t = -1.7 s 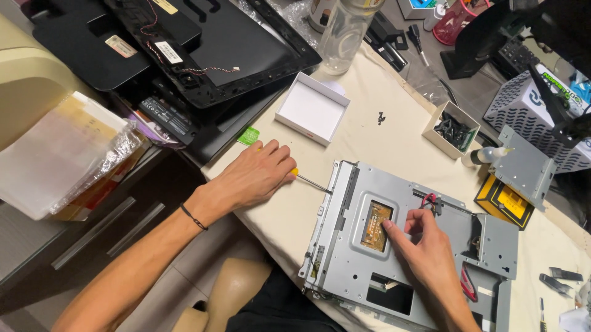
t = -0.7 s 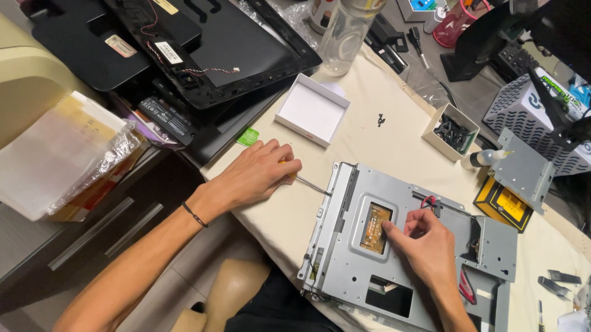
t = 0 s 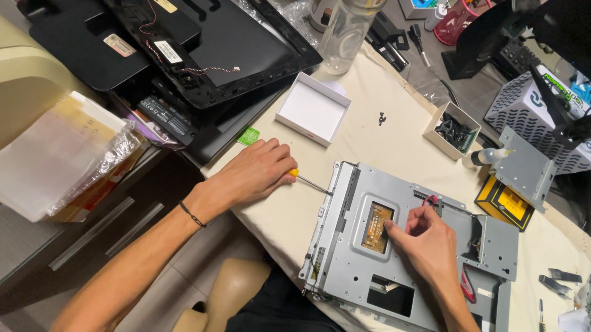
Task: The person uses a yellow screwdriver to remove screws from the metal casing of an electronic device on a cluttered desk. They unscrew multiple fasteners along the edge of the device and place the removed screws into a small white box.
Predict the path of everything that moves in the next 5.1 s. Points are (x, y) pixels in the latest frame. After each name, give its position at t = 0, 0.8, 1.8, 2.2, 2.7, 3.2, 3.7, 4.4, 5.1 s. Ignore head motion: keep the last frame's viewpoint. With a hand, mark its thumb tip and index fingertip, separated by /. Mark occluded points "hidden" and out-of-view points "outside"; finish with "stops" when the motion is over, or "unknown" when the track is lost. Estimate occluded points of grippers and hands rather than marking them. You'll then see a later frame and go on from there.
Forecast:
yellow screwdriver: (294, 172) (295, 172) (297, 170) (296, 169) (308, 168) (325, 174) (320, 165) stops
small black screw: hidden hidden hidden hidden (351, 177) (372, 176) (394, 125) (396, 129) (396, 129)
left hand: (293, 180)/(288, 173) (296, 179)/(286, 173) (297, 176)/(294, 166) (274, 158)/(292, 166) (311, 176)/(310, 166) (330, 180)/(329, 172) (325, 172)/(324, 163) (327, 169)/(325, 161) (328, 174)/(327, 165)
right hand: (389, 224)/(407, 228) (389, 225)/(407, 228) (389, 225)/(407, 228) (388, 225)/(406, 226) (406, 214)/(416, 214) (375, 183)/(378, 176) (393, 128)/(396, 121) (378, 151)/(373, 147) (375, 165)/(370, 162)

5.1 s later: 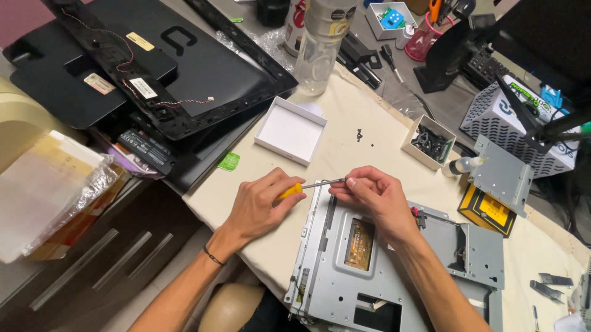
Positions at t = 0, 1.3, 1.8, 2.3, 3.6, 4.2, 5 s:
yellow screwdriver: (297, 188) (266, 202) (269, 205) (270, 204) stops
left hand: (303, 195)/(303, 186) (267, 208)/(265, 199) (269, 210)/(269, 202) (269, 209)/(270, 201) (268, 201)/(264, 199) (270, 200)/(265, 197) (260, 201)/(267, 199)
right hand: (348, 183)/(344, 180) (379, 236)/(389, 250) (373, 233)/(397, 247) stops

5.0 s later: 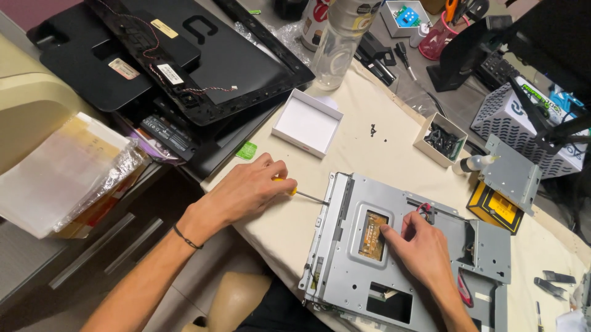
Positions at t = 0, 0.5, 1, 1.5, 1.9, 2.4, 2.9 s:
left hand: (278, 189)/(286, 188) (287, 194)/(289, 190) (291, 193)/(279, 174) (276, 169)/(269, 173) (286, 167)/(276, 172) (289, 173)/(279, 170) (286, 177)/(280, 177)

